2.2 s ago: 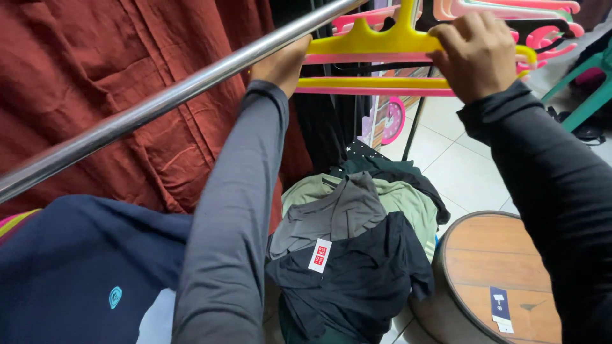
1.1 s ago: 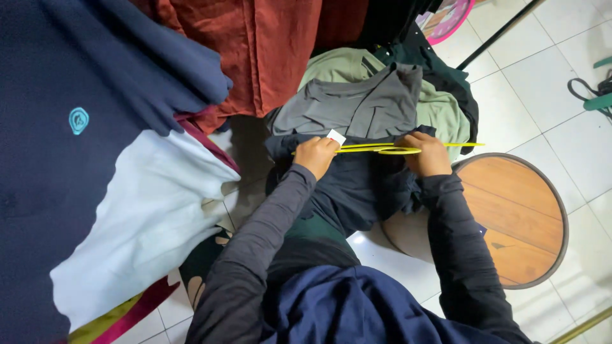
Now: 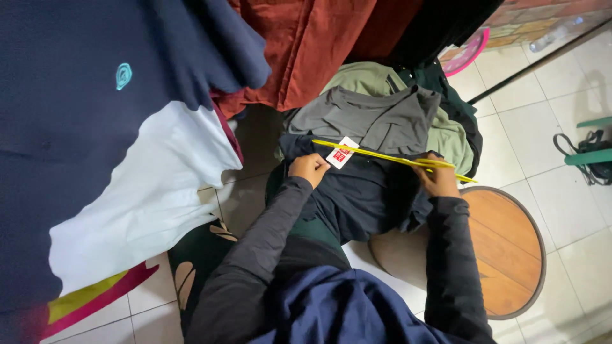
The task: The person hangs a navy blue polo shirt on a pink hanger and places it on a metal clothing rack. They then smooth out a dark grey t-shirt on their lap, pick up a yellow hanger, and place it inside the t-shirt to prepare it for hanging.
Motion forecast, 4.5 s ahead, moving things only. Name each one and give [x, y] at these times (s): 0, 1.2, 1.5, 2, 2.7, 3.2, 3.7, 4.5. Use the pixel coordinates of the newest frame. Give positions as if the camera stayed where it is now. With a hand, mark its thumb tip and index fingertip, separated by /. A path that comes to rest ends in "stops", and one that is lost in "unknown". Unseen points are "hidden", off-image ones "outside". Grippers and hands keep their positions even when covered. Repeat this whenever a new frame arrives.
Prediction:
yellow plastic hanger: [400, 160] [444, 166] [436, 157] [431, 167] [436, 176] [439, 178] [425, 171] [380, 166]
left hand: [325, 169]/[323, 167] [335, 162]/[331, 149] [329, 165]/[336, 159] [330, 176]/[325, 166] [324, 175]/[322, 175] [327, 167]/[323, 169] [334, 169]/[329, 167] [345, 173]/[340, 171]
right hand: [412, 169]/[421, 163] [456, 171]/[459, 164] [450, 164]/[454, 156] [442, 171]/[445, 165] [450, 185]/[448, 174] [453, 189]/[451, 176] [431, 179]/[432, 169] [379, 171]/[384, 169]

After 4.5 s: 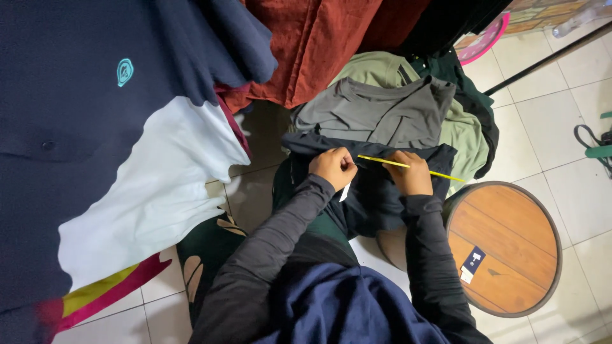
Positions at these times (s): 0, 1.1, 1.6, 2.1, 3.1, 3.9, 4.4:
yellow plastic hanger: [387, 161] [392, 161] [403, 162] [409, 166] [417, 165] [417, 164] [415, 170]
left hand: [351, 168]/[346, 165] [360, 159]/[361, 153] [375, 157]/[377, 150] [376, 155]/[378, 150] [337, 139]/[327, 133] [344, 138]/[348, 128] [371, 152]/[368, 150]
right hand: [386, 166]/[391, 164] [390, 167]/[405, 168] [400, 170]/[406, 164] [412, 172]/[419, 166] [425, 177]/[431, 172] [428, 176]/[439, 177] [417, 178]/[427, 173]

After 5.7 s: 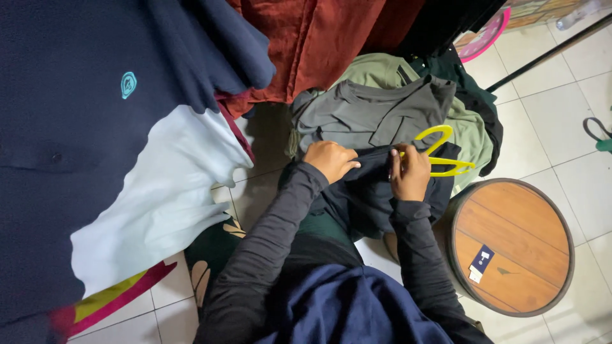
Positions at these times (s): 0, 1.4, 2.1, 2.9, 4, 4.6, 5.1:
yellow plastic hanger: [432, 158] [456, 161] [457, 164] [448, 161] [394, 139] stops
left hand: [356, 166]/[353, 156] [333, 158]/[331, 149] [338, 154]/[339, 144] [344, 156]/[346, 147] [329, 161]/[338, 148] [324, 155]/[336, 143] [326, 157]/[337, 144]
right hand: [392, 151]/[396, 148] [424, 141]/[430, 144] [427, 142]/[433, 146] [412, 144]/[418, 148] [396, 148]/[401, 150] [388, 166]/[395, 163] [393, 157]/[400, 155]

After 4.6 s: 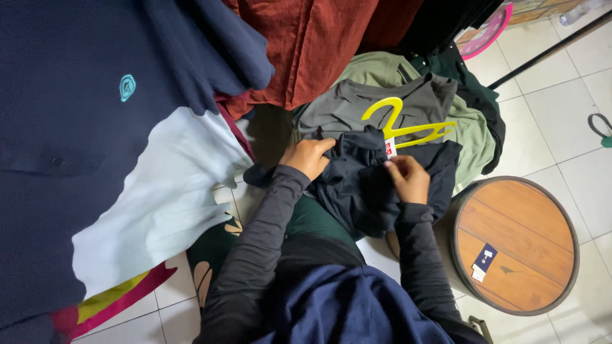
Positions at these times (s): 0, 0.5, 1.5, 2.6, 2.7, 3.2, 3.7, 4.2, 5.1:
yellow plastic hanger: [392, 132] [393, 135] [390, 133] [384, 131] [380, 132] [380, 138] [381, 149] [391, 150] [414, 156]
dark grey t-shirt with tag: [363, 183] [364, 186] [357, 187] [361, 188] [361, 187] [370, 190] [373, 193] [373, 194] [368, 195]
left hand: [323, 154]/[334, 142] [324, 157]/[335, 144] [321, 160]/[329, 143] [310, 158]/[319, 142] [306, 159]/[316, 144] [304, 164]/[314, 152] [304, 168]/[317, 157] [314, 167]/[327, 155] [309, 159]/[319, 147]
right hand: [386, 165]/[393, 162] [392, 156]/[398, 154] [379, 173]/[388, 163] [404, 180]/[406, 167] [410, 181]/[413, 168] [448, 164]/[456, 155] [451, 154]/[455, 149] [442, 154]/[444, 141] [437, 165]/[440, 153]

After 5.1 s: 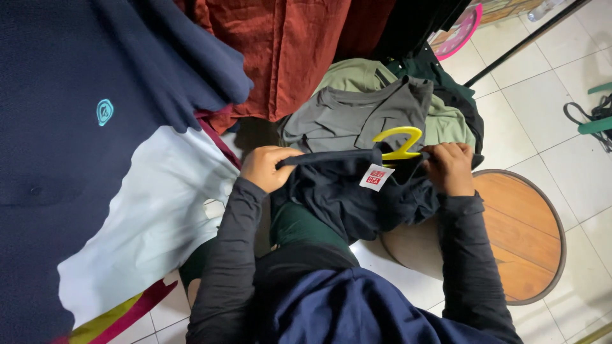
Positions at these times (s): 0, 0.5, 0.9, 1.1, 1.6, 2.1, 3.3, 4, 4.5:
yellow plastic hanger: [398, 154] [383, 155] [380, 153] [383, 152] [368, 152] [370, 160] [363, 119] stops
dark grey t-shirt with tag: [356, 196] [361, 199] [361, 197] [365, 198] [363, 194] [366, 197] [357, 174] stops
left hand: [294, 165]/[302, 153] [332, 170]/[333, 147] [317, 151]/[316, 148] [319, 156]/[314, 145] [309, 161]/[304, 154] [307, 168]/[299, 160] [340, 196]/[335, 160] [336, 198]/[330, 159] [357, 176]/[357, 131]
right hand: [421, 161]/[423, 149] [406, 160]/[412, 150] [409, 159]/[414, 148] [421, 159]/[423, 147] [421, 156]/[426, 144] [434, 173]/[440, 161] [356, 171]/[370, 149] [352, 174]/[371, 148] [361, 152]/[376, 128]

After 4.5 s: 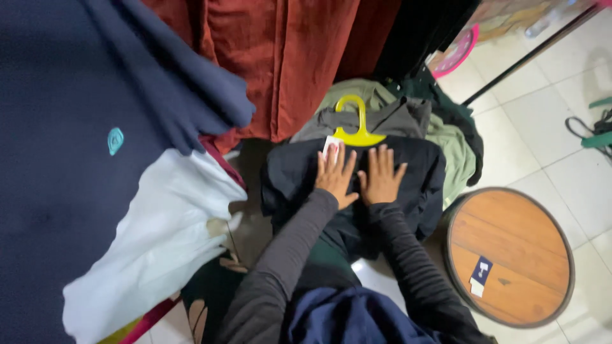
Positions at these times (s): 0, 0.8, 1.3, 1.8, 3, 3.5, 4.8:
yellow plastic hanger: [361, 138] [361, 138] [361, 138] [361, 138] [361, 138] [361, 138] [390, 211]
dark grey t-shirt with tag: [356, 195] [356, 195] [356, 195] [356, 195] [356, 195] [356, 195] [330, 181]
left hand: [355, 195]/[354, 151] [344, 196]/[341, 164] [338, 215]/[335, 177] [346, 207]/[329, 195] [338, 208]/[322, 173] [335, 206]/[319, 171] [394, 215]/[384, 192]
right hand: [358, 172]/[372, 149] [346, 182]/[350, 162] [358, 204]/[382, 180] [363, 165]/[379, 144] [358, 193]/[376, 173] [395, 156]/[405, 134] [391, 174]/[383, 142]

